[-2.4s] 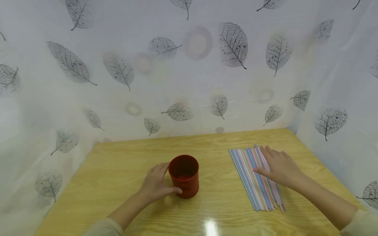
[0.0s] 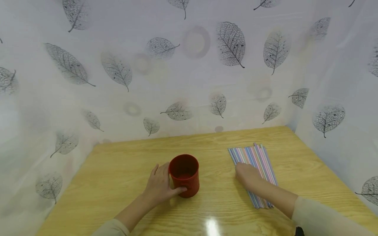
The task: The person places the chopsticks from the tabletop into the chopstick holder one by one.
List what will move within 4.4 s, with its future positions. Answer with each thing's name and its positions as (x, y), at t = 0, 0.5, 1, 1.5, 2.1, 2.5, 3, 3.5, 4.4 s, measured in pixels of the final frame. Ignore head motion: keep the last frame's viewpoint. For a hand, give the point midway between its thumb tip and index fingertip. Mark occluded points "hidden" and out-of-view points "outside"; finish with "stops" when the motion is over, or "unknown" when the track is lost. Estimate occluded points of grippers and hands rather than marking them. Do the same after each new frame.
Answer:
blue straw-like chopstick: (241, 178) (236, 176) (236, 177) (232, 168) (226, 155) (227, 145) (231, 137) (206, 148) (190, 160)
right hand: (240, 175) (233, 172) (232, 171) (233, 171) (224, 152) (226, 143) (229, 135) (204, 148) (187, 164)

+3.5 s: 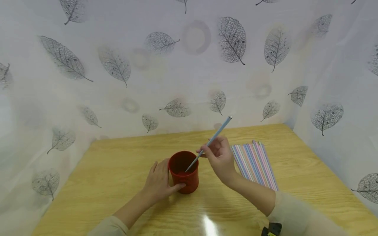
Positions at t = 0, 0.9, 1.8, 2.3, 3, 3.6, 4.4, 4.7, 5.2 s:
blue straw-like chopstick: (207, 146) (190, 157) (198, 163) stops
right hand: (205, 145) (187, 161) (193, 155) (197, 158) (209, 166) (223, 165) (238, 168) stops

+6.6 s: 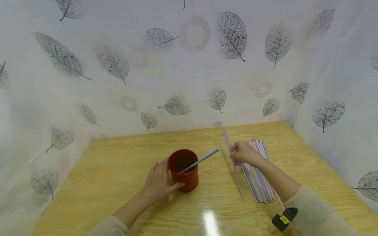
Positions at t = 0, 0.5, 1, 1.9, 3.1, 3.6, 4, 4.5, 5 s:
purple straw-like chopstick: (233, 163) (227, 146) (229, 127) (208, 134) (193, 150) (195, 154) stops
right hand: (230, 155) (227, 139) (230, 124) (208, 133) (193, 150) (196, 153) (200, 154) (213, 154) (223, 156)

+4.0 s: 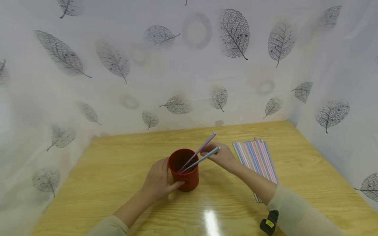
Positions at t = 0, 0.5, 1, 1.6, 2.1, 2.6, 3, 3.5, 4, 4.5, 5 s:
pale green straw-like chopstick: (245, 170) (245, 170) (245, 170) (245, 170) (245, 170) (244, 172) (241, 171) (243, 162) (245, 169) (242, 164) (236, 157)
right hand: (201, 153) (214, 153) (224, 156) (236, 164) (241, 164) (242, 164) (238, 164) (240, 162) (240, 168) (237, 162) (234, 150)

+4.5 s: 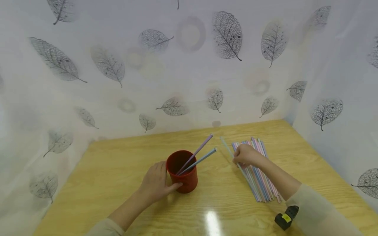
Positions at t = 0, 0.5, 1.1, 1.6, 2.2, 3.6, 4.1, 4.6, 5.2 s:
pale green straw-like chopstick: (238, 165) (232, 157) (227, 126) (201, 127) (189, 146) (194, 160) stops
right hand: (234, 162) (230, 150) (226, 123) (205, 121) (190, 143) (212, 146) (229, 147) (248, 148) (264, 151)

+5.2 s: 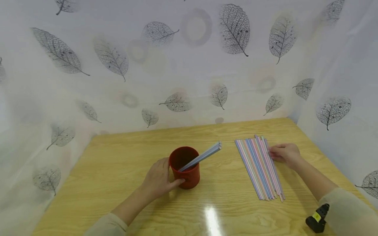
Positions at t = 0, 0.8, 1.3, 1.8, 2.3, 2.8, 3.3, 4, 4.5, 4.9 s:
lilac straw-like chopstick: (273, 166) (274, 166) (274, 167) (273, 162) (261, 152) (249, 135) (231, 126) (202, 135) (194, 144) (193, 147)
right hand: (268, 149) (268, 159) (268, 158) (269, 152) (261, 141) (254, 129) (239, 117) (208, 126) (197, 139) (195, 144)

